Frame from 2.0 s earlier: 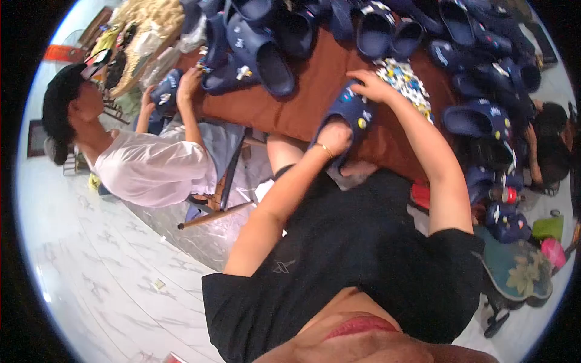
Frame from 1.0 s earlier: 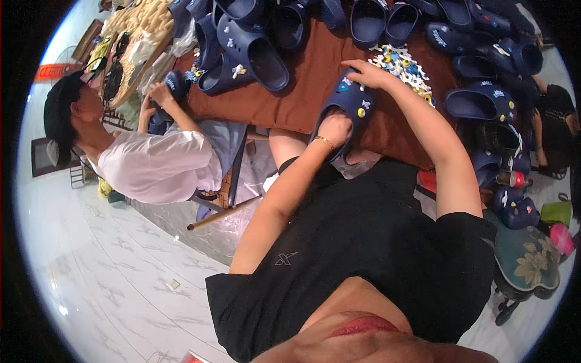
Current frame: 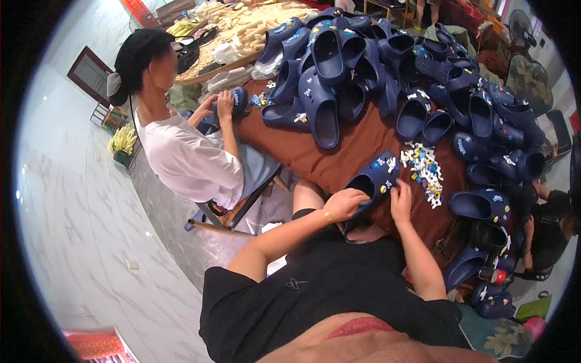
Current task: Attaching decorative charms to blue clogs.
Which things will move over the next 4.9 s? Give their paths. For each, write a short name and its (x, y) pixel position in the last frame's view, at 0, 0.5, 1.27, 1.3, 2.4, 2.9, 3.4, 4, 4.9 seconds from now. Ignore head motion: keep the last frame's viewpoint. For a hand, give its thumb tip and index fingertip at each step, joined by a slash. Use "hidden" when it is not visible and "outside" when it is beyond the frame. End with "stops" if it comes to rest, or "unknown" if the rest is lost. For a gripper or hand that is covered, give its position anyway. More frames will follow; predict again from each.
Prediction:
navy clog with white and yellow charms: (372, 183) (371, 189) (389, 202) (388, 203) (382, 207) (384, 197) (387, 203) (386, 195) hidden
left hand: (357, 205)/(367, 198) (349, 201)/(347, 200) (326, 268)/(329, 265) (326, 268)/(329, 265) (331, 267)/(334, 264) (339, 251)/(342, 246) (340, 268)/(342, 262) (345, 261)/(344, 260) (357, 227)/(361, 223)
right hand: (395, 190)/(400, 181) (368, 214)/(377, 212) (404, 226)/(406, 219) (403, 229)/(406, 221) (399, 232)/(403, 225) (399, 225)/(403, 218) (400, 231)/(404, 223) (401, 221)/(405, 215) (395, 135)/(397, 131)

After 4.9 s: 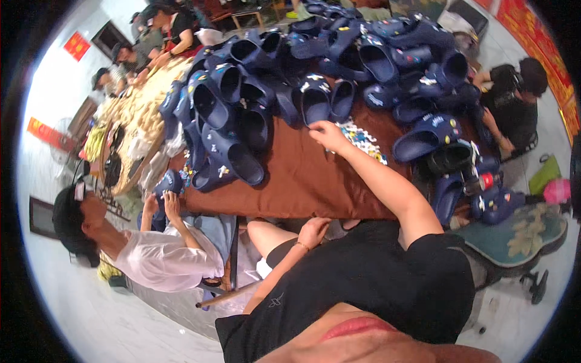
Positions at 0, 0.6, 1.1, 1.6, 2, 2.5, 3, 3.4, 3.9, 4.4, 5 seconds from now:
navy clog with white and blue charms: (377, 60) (377, 60) (388, 62) (389, 82) (344, 147) (332, 172) stops
left hand: (328, 228)/(330, 222) (326, 184)/(323, 176) stops
right hand: (312, 132)/(312, 127) (408, 83)/(416, 81) (406, 78)/(416, 77) (418, 111)/(421, 105) (385, 173)/(385, 161) (366, 194)/(368, 184) stops

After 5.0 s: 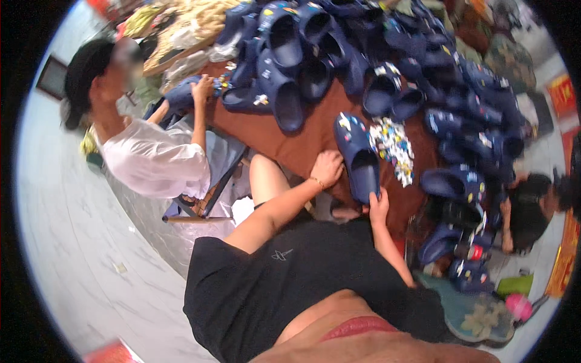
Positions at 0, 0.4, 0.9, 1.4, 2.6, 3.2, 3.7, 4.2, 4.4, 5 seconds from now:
navy clog with white and blue charms: (358, 157) (349, 153) (329, 156) (330, 151) (327, 152) (331, 150) (325, 157) stops
left hand: (342, 167)/(342, 159) (337, 160)/(334, 148) (315, 160)/(319, 142) (332, 165)/(329, 163) (343, 169)/(333, 171) (339, 165)/(328, 168) (336, 172)/(328, 174) (341, 173)/(326, 177) stops
right hand: (373, 194)/(377, 187) (365, 191)/(372, 186) (374, 183)/(374, 182) (399, 185)/(399, 183) (407, 172)/(413, 170) (399, 174)/(401, 170) (357, 161)/(357, 152) (381, 151)/(385, 145) (364, 149)/(368, 139) (360, 146)/(361, 140)

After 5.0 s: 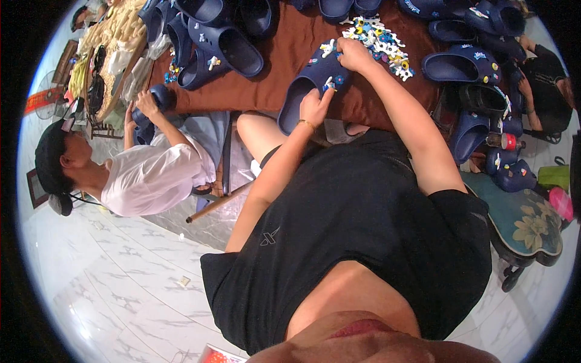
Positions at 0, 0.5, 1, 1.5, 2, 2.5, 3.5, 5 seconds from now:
navy clog with white and blue charms: (315, 83) (316, 81) (308, 67) outside outside stops
navy clog with pink charm: hidden hidden (520, 71) (520, 71) (501, 64) (482, 47) (327, 86) (324, 78)
left hand: (333, 91)/(320, 102) (332, 89)/(321, 99) (323, 82)/(315, 79) outside (314, 102)/(309, 89) (311, 108)/(308, 95) (318, 90)/(299, 72) (336, 94)/(333, 97)
right hand: (342, 57)/(341, 50) (357, 65)/(361, 62) (370, 83)/(370, 76) (382, 80)/(383, 75) (502, 70)/(513, 73) (482, 54)/(491, 50) (347, 79)/(345, 75) (336, 78)/(347, 77)

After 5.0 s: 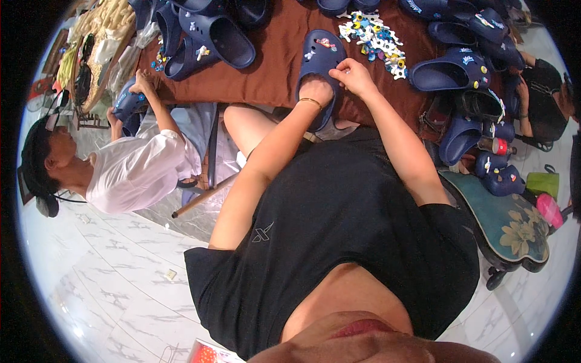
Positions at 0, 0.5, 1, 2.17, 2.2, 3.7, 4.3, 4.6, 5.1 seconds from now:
left hand: (328, 88)/(324, 91) (328, 90)/(325, 93) (331, 90)/(327, 94) (329, 89)/(326, 92) (328, 89)/(325, 92) (326, 90)/(324, 94) (323, 90)/(320, 93) (331, 92)/(327, 95) (337, 100)/(334, 90)
right hand: (330, 73)/(341, 72) (351, 70)/(345, 70) (327, 45)/(334, 41) (375, 32)/(379, 31) (375, 33)/(379, 30) (339, 68)/(340, 70) (331, 71)/(339, 72) (335, 74)/(350, 72) (356, 72)/(359, 77)

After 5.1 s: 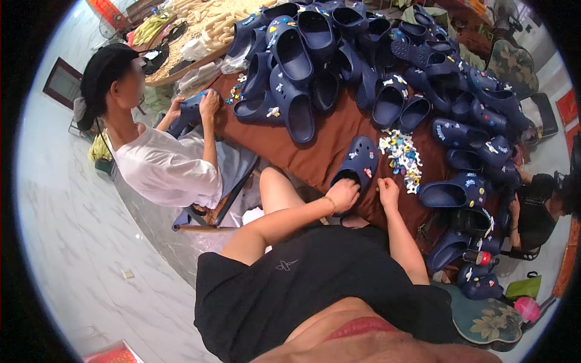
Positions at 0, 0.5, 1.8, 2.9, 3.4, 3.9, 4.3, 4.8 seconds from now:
navy clog with lettering charm: (458, 134) (458, 134) (452, 126) (360, 169) (353, 171) (347, 170) (345, 167) (338, 168)
left hand: (358, 198)/(358, 189) (339, 207)/(342, 191) (336, 177)/(334, 163) (356, 168)/(341, 144) (342, 169)/(334, 153) (360, 160)/(356, 159) (356, 162)/(353, 161) (357, 178)/(351, 178)
right hand: (379, 180)/(380, 185) (379, 180)/(381, 184) (450, 138)/(456, 138) (375, 164)/(372, 157) (368, 173)/(367, 169) (360, 163)/(366, 159) (360, 161)/(365, 158) (357, 164)/(359, 159)

